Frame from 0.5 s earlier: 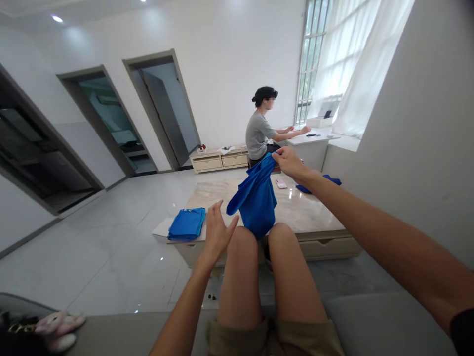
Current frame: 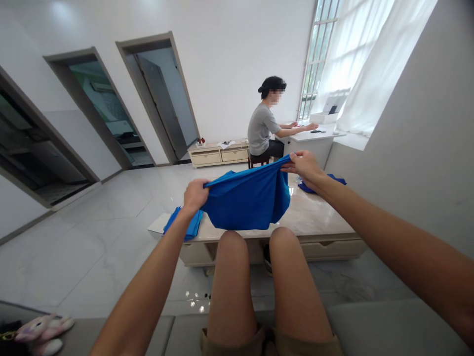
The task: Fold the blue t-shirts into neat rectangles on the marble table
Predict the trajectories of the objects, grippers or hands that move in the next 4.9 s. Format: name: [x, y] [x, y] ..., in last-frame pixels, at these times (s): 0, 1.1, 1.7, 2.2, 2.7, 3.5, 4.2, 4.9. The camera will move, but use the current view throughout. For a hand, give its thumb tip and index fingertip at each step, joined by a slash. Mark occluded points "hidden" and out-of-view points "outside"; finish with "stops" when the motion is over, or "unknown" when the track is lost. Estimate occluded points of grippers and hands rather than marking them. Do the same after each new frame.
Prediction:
bright blue t-shirt with white logos: [246, 199] [245, 211] [241, 136] [253, 207] [254, 213] [255, 214] [255, 219] [255, 220]
left hand: [210, 186]/[213, 185] [194, 179]/[199, 177] [184, 118]/[187, 114] [216, 230]/[220, 225] [233, 211]/[231, 204] [229, 226]/[224, 228] [234, 220]/[235, 214] [234, 222]/[235, 216]
right hand: [287, 153]/[291, 153] [291, 177]/[290, 180] [294, 117]/[300, 118] [302, 228]/[302, 230] [274, 209]/[274, 203] [282, 228]/[285, 225] [285, 207]/[291, 210] [285, 212]/[285, 206]

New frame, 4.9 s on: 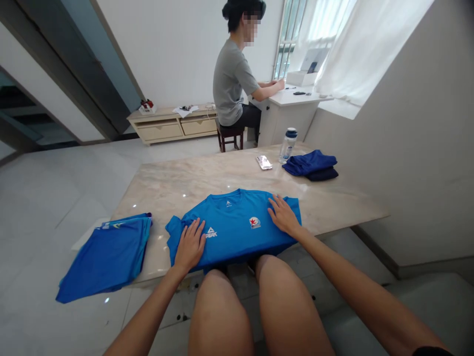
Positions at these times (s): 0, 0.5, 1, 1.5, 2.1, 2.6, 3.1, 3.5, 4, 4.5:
bright blue t-shirt with white logos: [234, 227] [244, 230] [245, 231] [248, 233] [247, 233] [248, 228] [244, 227] [241, 226] [238, 228] [236, 227]
left hand: [204, 235]/[205, 222] [198, 234]/[198, 223] [173, 248]/[169, 250] [171, 246]/[165, 261] [170, 249]/[164, 257] [204, 228]/[203, 217] [212, 230]/[212, 216] [209, 226]/[208, 213] [210, 227]/[214, 218] [217, 233]/[219, 219]
right hand: [271, 209]/[270, 199] [293, 211]/[296, 202] [300, 210]/[298, 201] [299, 210]/[298, 204] [299, 211]/[298, 203] [300, 211]/[298, 204] [296, 206]/[302, 209] [297, 211]/[304, 216] [276, 207]/[274, 207] [259, 224]/[256, 211]

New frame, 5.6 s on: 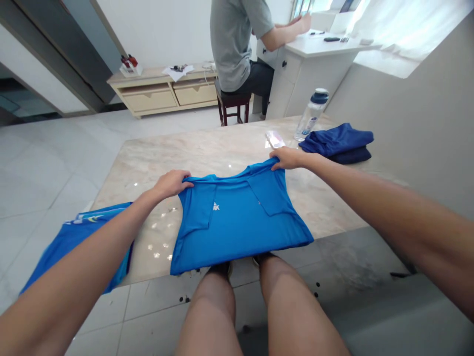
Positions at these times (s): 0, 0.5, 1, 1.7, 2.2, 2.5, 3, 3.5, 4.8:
bright blue t-shirt with white logos: [238, 220] [236, 210] [239, 223] [231, 208] [234, 208] [238, 217] [231, 213] [231, 208] [213, 219]
left hand: [192, 184]/[188, 183] [178, 159]/[176, 158] [182, 257]/[187, 254] [197, 197]/[195, 185] [201, 242]/[203, 245] [219, 237]/[223, 237] [307, 217]/[286, 207] [298, 213]/[287, 212] [190, 226]/[191, 224]
right hand: [272, 169]/[272, 163] [275, 144]/[276, 143] [309, 234]/[304, 230] [261, 193]/[258, 181] [268, 234]/[265, 238] [280, 191]/[276, 193] [318, 191]/[311, 192] [298, 195]/[294, 201] [215, 170]/[214, 174]

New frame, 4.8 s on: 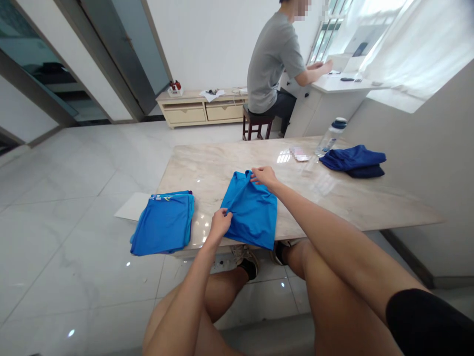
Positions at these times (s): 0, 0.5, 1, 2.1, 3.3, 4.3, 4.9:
bright blue t-shirt with white logos: [250, 210] [250, 211] [253, 209] [247, 206] [246, 216] [250, 198] [250, 217]
left hand: [233, 212]/[232, 212] [232, 213]/[229, 213] [229, 210]/[227, 210] [216, 219]/[213, 221] [233, 204]/[227, 209] [216, 191]/[204, 198] [223, 213]/[217, 221]
right hand: [254, 172]/[252, 175] [252, 180]/[252, 175] [242, 171]/[243, 171] [245, 247]/[240, 229] [257, 205]/[264, 208] [277, 167]/[280, 174] [275, 195]/[280, 201]

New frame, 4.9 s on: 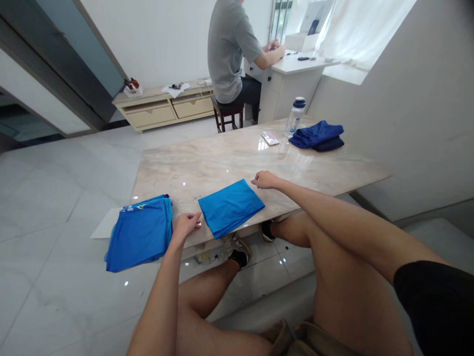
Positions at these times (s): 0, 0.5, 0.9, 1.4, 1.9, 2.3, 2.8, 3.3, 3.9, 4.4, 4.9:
bright blue t-shirt with white logos: [231, 208] [230, 208] [230, 209] [230, 209] [195, 243] [111, 324] [90, 247] [140, 234] stops
left hand: [203, 210]/[199, 219] [208, 221]/[204, 229] [214, 228]/[203, 233] [210, 206]/[205, 210] unknown
right hand: [251, 182]/[257, 187] [254, 208]/[260, 203] [254, 214]/[262, 208] [257, 195]/[260, 195] [241, 177]/[237, 180] [240, 188]/[238, 192] [246, 186]/[246, 190] [231, 194]/[233, 199] [225, 203]/[227, 209] [220, 200]/[222, 205] [220, 208]/[221, 212]

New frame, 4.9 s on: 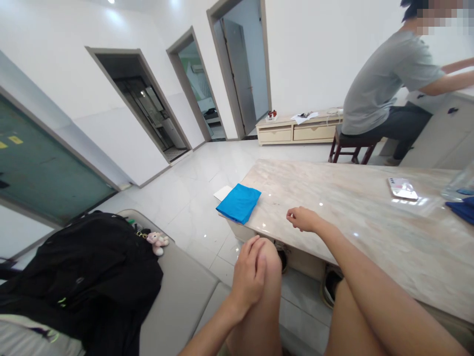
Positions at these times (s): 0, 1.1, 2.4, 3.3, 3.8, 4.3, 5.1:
bright blue t-shirt with white logos: [239, 203] [239, 203] [265, 178] [316, 202] [335, 189] [363, 222] [302, 217]
left hand: [263, 255]/[268, 240] [276, 248]/[280, 240] [249, 140]/[248, 145] [225, 148]/[229, 148] [223, 133]/[227, 134] [326, 229]/[318, 231] [301, 217]/[298, 214]
right hand: [290, 216]/[289, 221] [295, 220]/[294, 221] [286, 211]/[296, 189] outside outside [366, 132]/[360, 121] unknown

